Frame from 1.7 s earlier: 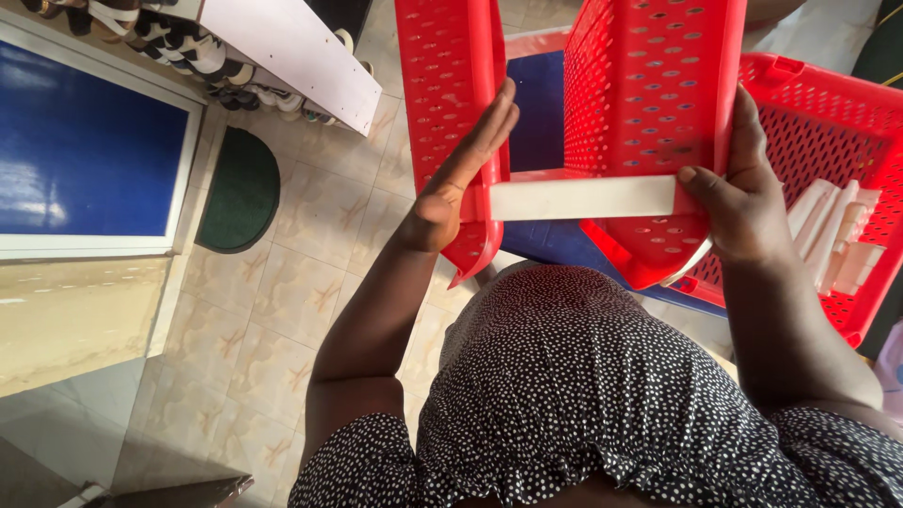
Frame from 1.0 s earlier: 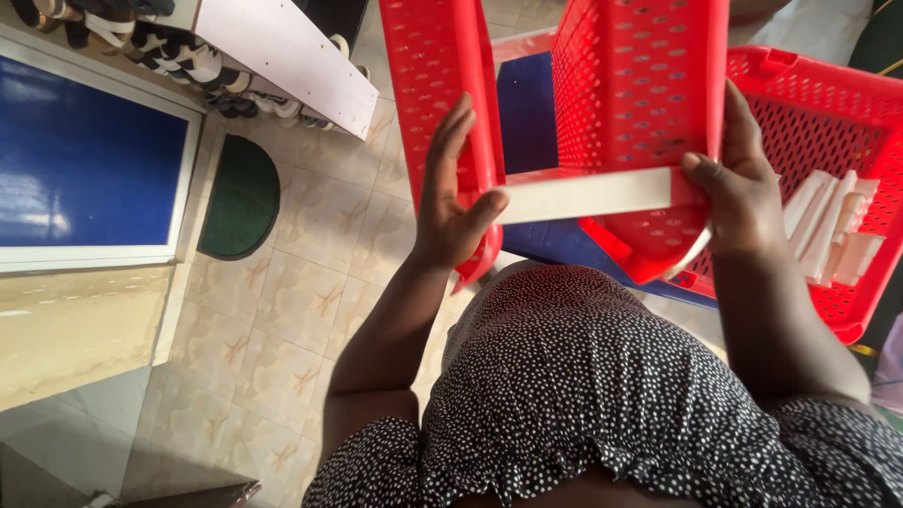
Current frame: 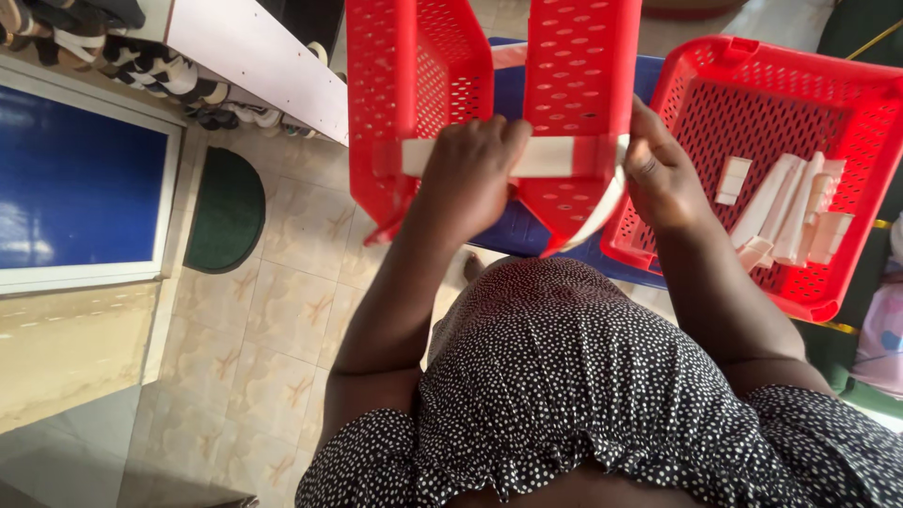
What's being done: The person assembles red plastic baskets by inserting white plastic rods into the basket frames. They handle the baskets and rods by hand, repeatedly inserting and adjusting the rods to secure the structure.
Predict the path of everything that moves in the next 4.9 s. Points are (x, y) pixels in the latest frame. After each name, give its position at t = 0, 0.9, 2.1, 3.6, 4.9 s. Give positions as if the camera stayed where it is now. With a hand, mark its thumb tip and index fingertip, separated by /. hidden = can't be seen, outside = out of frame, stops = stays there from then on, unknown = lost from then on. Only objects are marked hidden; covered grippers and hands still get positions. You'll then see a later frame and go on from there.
two-tier red basket rack: (494, 113) (475, 134) (526, 115) (532, 108) (492, 109)
left hand: (502, 162)/(514, 147) (408, 154)/(403, 135) (435, 212)/(428, 183) (506, 236)/(512, 223) (503, 208)/(515, 174)
right hand: (634, 152)/(616, 90) (614, 175)/(614, 155) (681, 59)/(696, 21) (643, 82)/(658, 66) (567, 207)/(557, 194)

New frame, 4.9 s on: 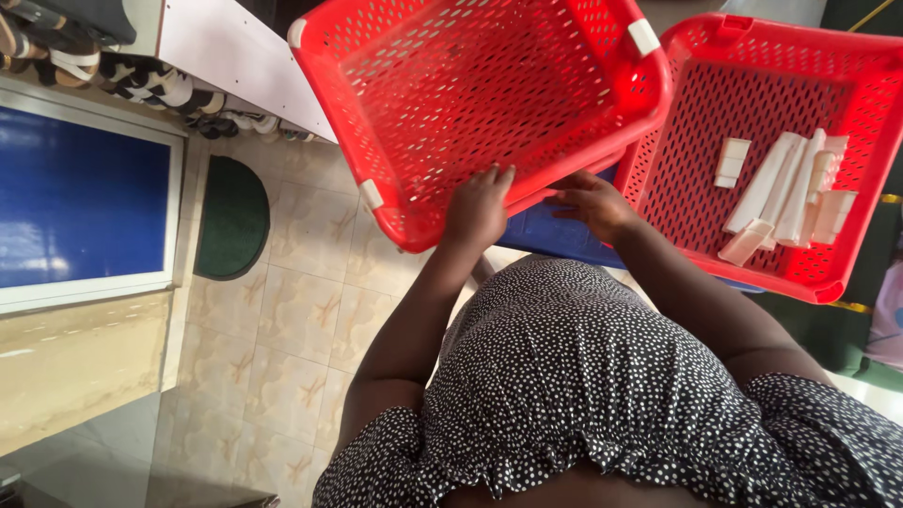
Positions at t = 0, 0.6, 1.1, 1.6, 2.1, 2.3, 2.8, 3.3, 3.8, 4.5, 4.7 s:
two-tier red basket rack: (480, 99) (476, 107) (448, 88) (453, 88) (463, 93) (461, 90) (478, 116) (481, 115) (472, 94) (499, 115) (484, 112)
left hand: (498, 199)/(508, 164) (467, 160)/(463, 128) (367, 170)/(350, 134) (374, 174)/(369, 142) (363, 133)/(321, 118) (441, 143)/(402, 92) (415, 173)/(398, 128) (410, 201)/(398, 167) (424, 208)/(418, 190) (532, 264)/(530, 223) (495, 280)/(499, 206)
right hand: (563, 192)/(553, 180) (544, 182)/(534, 175) (554, 173)/(576, 86) (525, 193)/(537, 75) (493, 199)/(513, 95) (481, 212)/(498, 116) (653, 42)/(678, 21) (670, 32)/(650, 24) (653, 54)/(653, 18) (667, 65)/(671, 37) (650, 73)/(659, 44)

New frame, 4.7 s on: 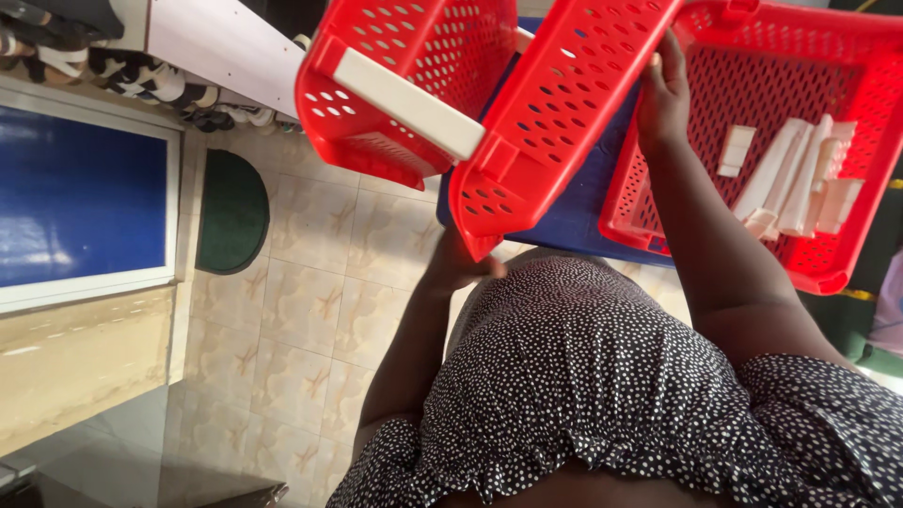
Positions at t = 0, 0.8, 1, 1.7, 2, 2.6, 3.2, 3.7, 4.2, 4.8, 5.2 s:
two-tier red basket rack: (480, 99) (529, 81) (529, 81) (529, 81) (529, 81) (529, 81) (529, 81) (529, 81) (529, 81) (497, 104) (483, 100)
long white plastic rod: (806, 174) (806, 174) (806, 174) (795, 160) (796, 159) (755, 214) (738, 221) (692, 221) (682, 223) (617, 197) (608, 218)
left hand: (495, 272)/(498, 196) (552, 331)/(546, 235) (646, 264)/(641, 200) (696, 240)/(692, 202) (685, 237)/(679, 202) (715, 227)/(727, 199) (706, 232)/(717, 207) (650, 213)/(657, 188) (613, 232)/(595, 179) (504, 192)/(481, 145) (515, 206)/(492, 140)
right hand: (651, 56)/(660, 27) (670, 180)/(681, 161) (715, 189)/(732, 172) (743, 206)/(777, 190) (758, 208)/(780, 194) (703, 232)/(706, 208) (691, 240)/(689, 210) (711, 265)/(682, 217) (688, 252)/(674, 201) (656, 234)/(673, 180) (652, 257)/(668, 207)

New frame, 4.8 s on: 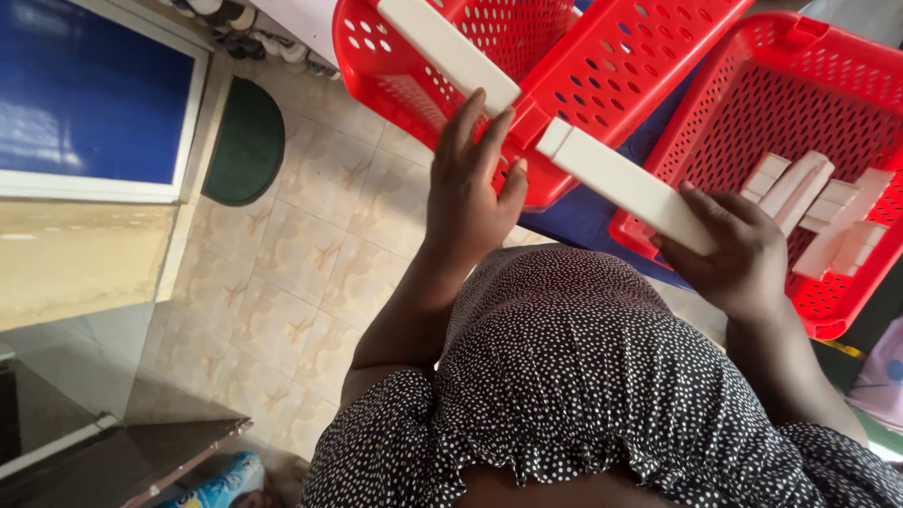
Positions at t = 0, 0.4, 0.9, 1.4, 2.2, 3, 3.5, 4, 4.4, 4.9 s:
two-tier red basket rack: (529, 63) (516, 56) (521, 58) (535, 58) (540, 61) (559, 54) (562, 54) (574, 48) (577, 43) (589, 28)
long white plastic rod: (628, 186) (617, 206) (620, 210) (625, 214) (621, 222) (633, 218) (635, 218) (632, 219) (639, 214) (677, 199)
left hand: (518, 161)/(505, 107) (526, 178)/(517, 104) (531, 187)/(524, 110) (542, 195)/(536, 108) (547, 204)/(544, 121) (583, 215)/(556, 83) (583, 222)/(561, 91) (591, 219)/(563, 92) (590, 206)/(560, 80) (618, 174)/(589, 74)
right hand: (658, 237)/(688, 186) (649, 259)/(677, 210) (647, 258)/(674, 212) (643, 259)/(670, 217) (644, 266)/(665, 230) (646, 284)/(670, 220) (654, 273)/(675, 217) (647, 274)/(670, 224) (645, 290)/(668, 213) (736, 212)/(716, 159)

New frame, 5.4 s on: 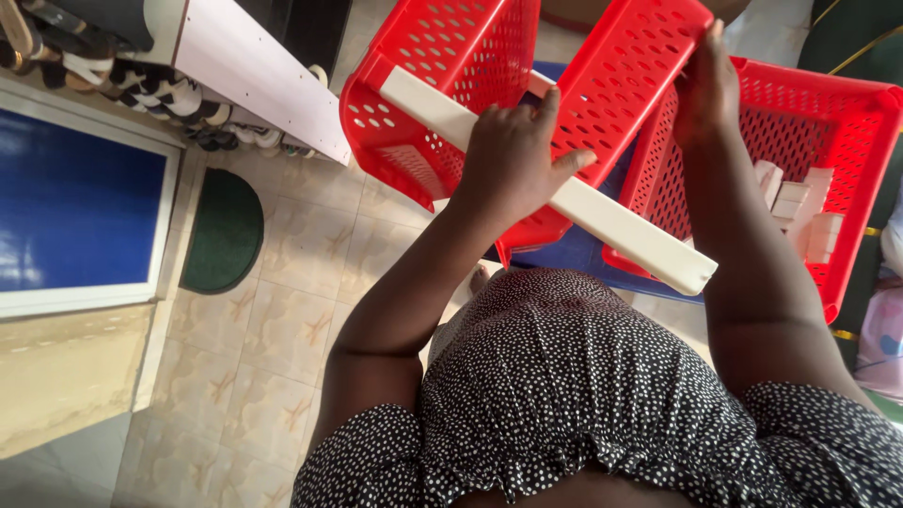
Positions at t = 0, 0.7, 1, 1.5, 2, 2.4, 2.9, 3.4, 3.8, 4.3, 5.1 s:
two-tier red basket rack: (515, 106) (494, 88) (475, 64) (458, 86) (449, 111) (480, 112) (484, 129) (459, 153) (421, 120) stops
long white plastic rod: (631, 236) (600, 225) (596, 204) (576, 217) (588, 215) (575, 226) (559, 240) (542, 254) (522, 251) stops
long white plastic rod: (769, 190) (769, 190) (769, 190) (769, 190) (769, 190) (769, 190) (769, 190) (769, 190) (769, 190) (769, 190) (713, 199)
left hand: (588, 161)/(550, 89) (533, 138)/(503, 84) (521, 138)/(483, 88) (504, 173)/(485, 145) (525, 190)/(524, 175) (528, 227)/(529, 205) (531, 238)/(527, 217) (495, 257)/(473, 221) (506, 288)/(481, 282) (613, 276)/(611, 260) (636, 271)/(644, 233)
right hand: (721, 29)/(687, 20) outside unknown

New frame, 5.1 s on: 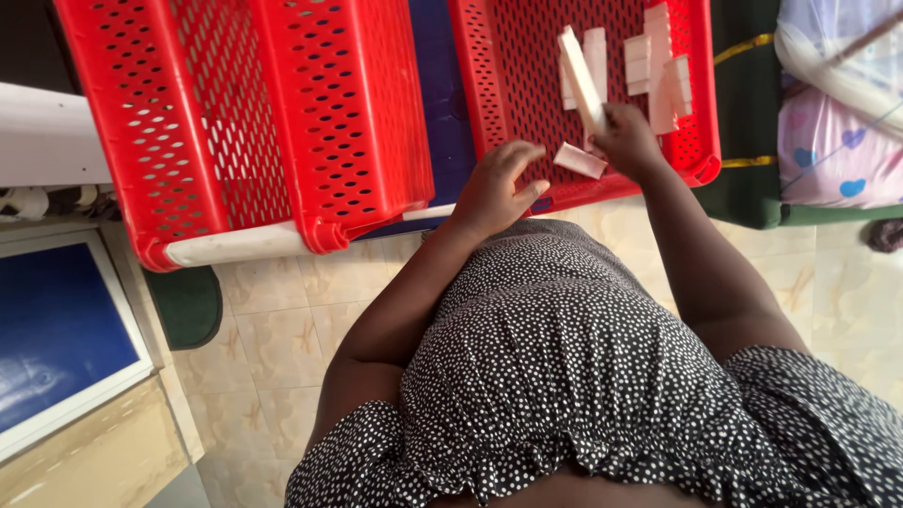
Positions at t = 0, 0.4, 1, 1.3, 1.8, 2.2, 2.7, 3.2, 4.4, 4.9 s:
long white plastic rod: (583, 85) (562, 151) (528, 109) (516, 113) (526, 107) stops
long white plastic rod: (660, 69) (660, 69) (660, 69) (660, 69) (660, 69) (660, 69) (672, 43) (673, 59) (525, 206) (376, 232)
short white plastic connector: (679, 86) (679, 86) (679, 86) (679, 86) (664, 81) (633, 102) (614, 110) stops
left hand: (547, 184)/(540, 144) (562, 174)/(539, 100) (543, 170)/(517, 114) (543, 174)/(522, 124) (545, 168)/(524, 122) (566, 165)/(551, 119) (571, 178)/(559, 146) (551, 160)/(542, 136) (517, 197)/(515, 164) (344, 253)/(338, 238)
right hand: (591, 144)/(593, 122) (580, 200)/(548, 192) (538, 154)/(544, 128) (532, 148)/(542, 115) (641, 110)/(657, 86) (627, 113)/(643, 81) (652, 101)/(673, 79) (647, 103)/(663, 89) (600, 195)/(557, 200) (487, 209)/(464, 169)

